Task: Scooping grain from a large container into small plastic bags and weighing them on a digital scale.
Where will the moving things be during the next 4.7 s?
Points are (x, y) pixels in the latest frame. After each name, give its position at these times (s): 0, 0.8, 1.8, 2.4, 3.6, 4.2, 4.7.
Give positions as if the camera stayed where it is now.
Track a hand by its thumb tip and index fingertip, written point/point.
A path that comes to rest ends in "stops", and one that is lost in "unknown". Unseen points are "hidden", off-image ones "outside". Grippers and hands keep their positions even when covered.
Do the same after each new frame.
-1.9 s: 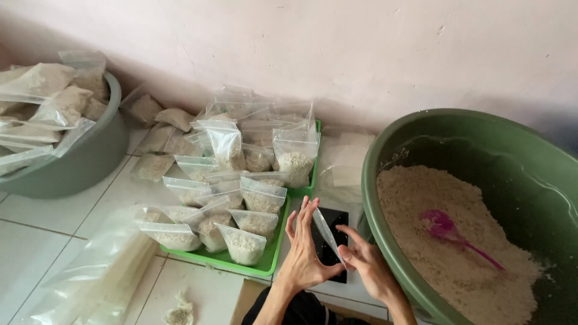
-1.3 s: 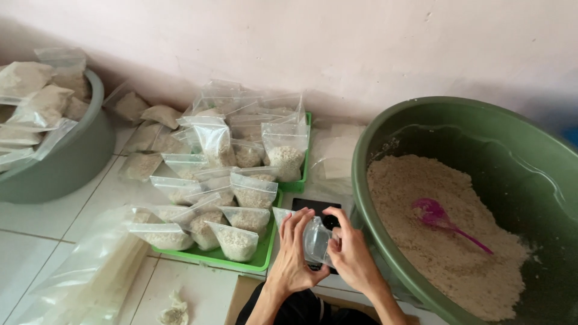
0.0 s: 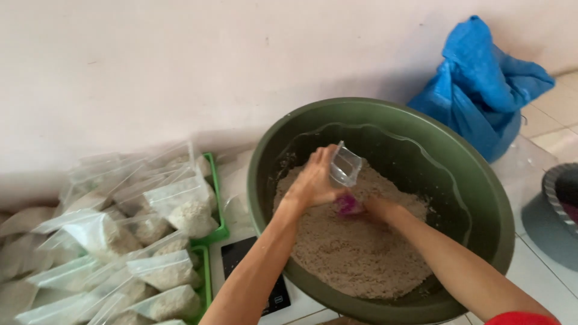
clear zip plastic bag: (342, 173) (330, 170) (335, 172) (350, 184) (336, 170) stops
magenta plastic scoop: (354, 207) (371, 187) (368, 190) (382, 167) (361, 220) (380, 226) (399, 174)
left hand: (349, 190)/(339, 144) (336, 189)/(323, 143) (345, 194)/(329, 143) (354, 207)/(343, 159) (344, 182)/(324, 148) (347, 189)/(327, 155) (346, 189)/(325, 151)
right hand: (364, 221)/(369, 214) (385, 196)/(391, 196) (386, 187)/(399, 193) (405, 154)/(435, 159) (376, 219)/(381, 219) (401, 216)/(423, 229) (427, 162)/(457, 169)

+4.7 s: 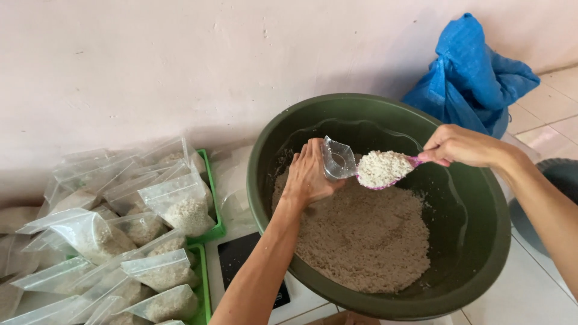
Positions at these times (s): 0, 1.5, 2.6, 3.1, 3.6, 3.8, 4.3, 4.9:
clear zip plastic bag: (336, 164) (331, 162) (328, 163) (331, 162) (334, 161) (331, 164) (327, 161) (322, 161)
magenta plastic scoop: (395, 167) (387, 184) (377, 219) (381, 140) (352, 141) (375, 125) (364, 195) (349, 230)
left hand: (343, 181)/(322, 143) (340, 175)/(319, 144) (338, 174)/(314, 144) (338, 175)/(314, 142) (343, 179)/(317, 147) (339, 178)/(316, 148) (338, 169)/(315, 143) (332, 167)/(311, 143)
right hand: (424, 155)/(454, 162) (397, 179)/(402, 179) (398, 209)/(413, 216) (412, 129)/(437, 138) (361, 117)/(375, 126) (392, 94)/(402, 104) (374, 187)/(380, 188) (373, 211)/(379, 214)

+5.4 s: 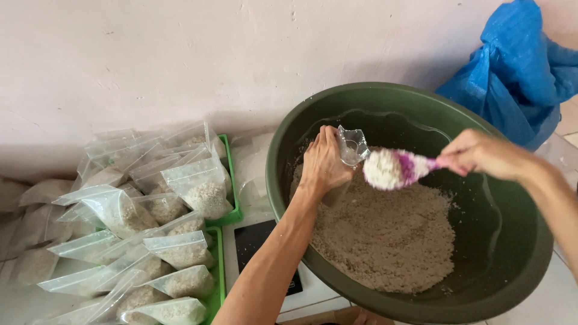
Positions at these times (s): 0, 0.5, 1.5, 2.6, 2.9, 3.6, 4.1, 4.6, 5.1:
clear zip plastic bag: (350, 154) (355, 160) (357, 173) (382, 138) (387, 140) (368, 133) (376, 136) (382, 134) (342, 152)
magenta plastic scoop: (406, 167) (387, 123) (384, 216) stops
left hand: (356, 159)/(336, 136) (360, 169)/(338, 137) (376, 173)/(358, 143) (372, 173)/(361, 148) (376, 160)/(364, 137) (381, 165)/(351, 134) (363, 142)/(346, 109) (350, 135)/(361, 128) (297, 180)/(298, 155)
right hand: (449, 160)/(467, 174) (428, 123)/(444, 136) (350, 221)/(343, 185) (395, 147)/(396, 141) (408, 140)/(411, 145) (393, 152)/(389, 140) (342, 198)/(354, 148) (350, 182)/(364, 143) (318, 212)/(323, 162)

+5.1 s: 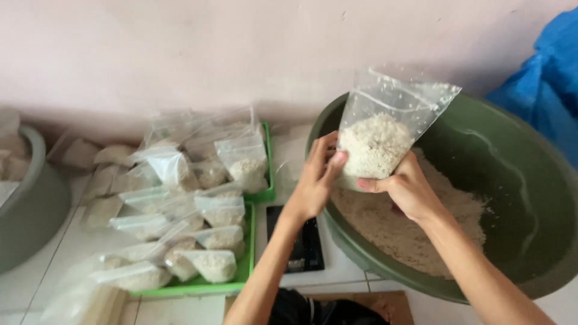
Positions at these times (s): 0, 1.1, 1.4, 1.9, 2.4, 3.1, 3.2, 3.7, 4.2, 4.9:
clear zip plastic bag: (384, 134) (295, 226) (295, 222) (292, 230) (283, 226) (295, 220) (297, 219) stops
left hand: (341, 151)/(343, 134) (274, 237)/(278, 228) (273, 237)/(278, 226) (268, 234)/(274, 233) (279, 227)/(287, 229) (274, 213)/(279, 220) (274, 210)/(283, 218) (273, 212)/(280, 218) (284, 238)/(280, 220) (282, 242)/(284, 235)
right hand: (355, 188)/(364, 145) (295, 253)/(292, 227) (293, 249)/(298, 223) (295, 252)/(294, 231) (291, 241)/(293, 212) (283, 252)/(290, 226) (283, 252)/(289, 228) (280, 248)/(283, 235) (289, 241)/(293, 230) (285, 249)/(294, 229)

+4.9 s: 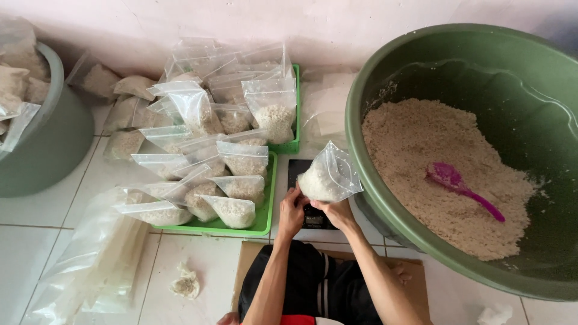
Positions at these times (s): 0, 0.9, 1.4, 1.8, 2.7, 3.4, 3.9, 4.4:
clear zip plastic bag: (329, 176) (317, 179) (317, 179) (317, 179) (317, 182) (315, 186) stops
left hand: (307, 198)/(310, 192) (303, 191)/(302, 174) (297, 192)/(300, 175) (298, 191)/(301, 175) (311, 185)/(306, 166) (291, 173)/(301, 170) (312, 179)/(314, 172) (311, 174)/(311, 177)
right hand: (310, 206)/(320, 187) (306, 207)/(318, 177) (338, 209)/(332, 171) (338, 207)/(331, 172) (324, 181)/(332, 169) (332, 173)/(331, 174) (321, 177)/(324, 176) (317, 178)/(320, 177)

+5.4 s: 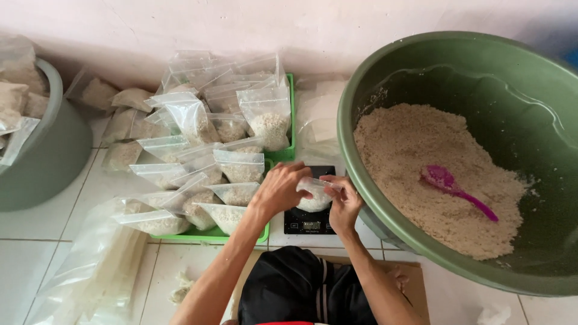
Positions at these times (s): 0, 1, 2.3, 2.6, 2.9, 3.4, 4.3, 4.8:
clear zip plastic bag: (315, 194) (306, 175) (217, 89) stops
clear zip plastic bag: hidden hidden (319, 142) (318, 139) (319, 136) (323, 177) (301, 198) (305, 196)
left hand: (307, 194)/(309, 180) (289, 159)/(298, 154) (324, 159)/(325, 141) (322, 152)/(321, 139) (324, 141)/(326, 138) (304, 196)/(309, 198) (321, 202)/(270, 153) (325, 215)/(300, 167)
right hand: (324, 184)/(324, 185) (342, 196)/(346, 176) (335, 195)/(337, 190) (335, 199)/(335, 194) (334, 201)/(333, 194) (332, 189)/(339, 185) (324, 212)/(319, 199) (319, 189)/(310, 177)

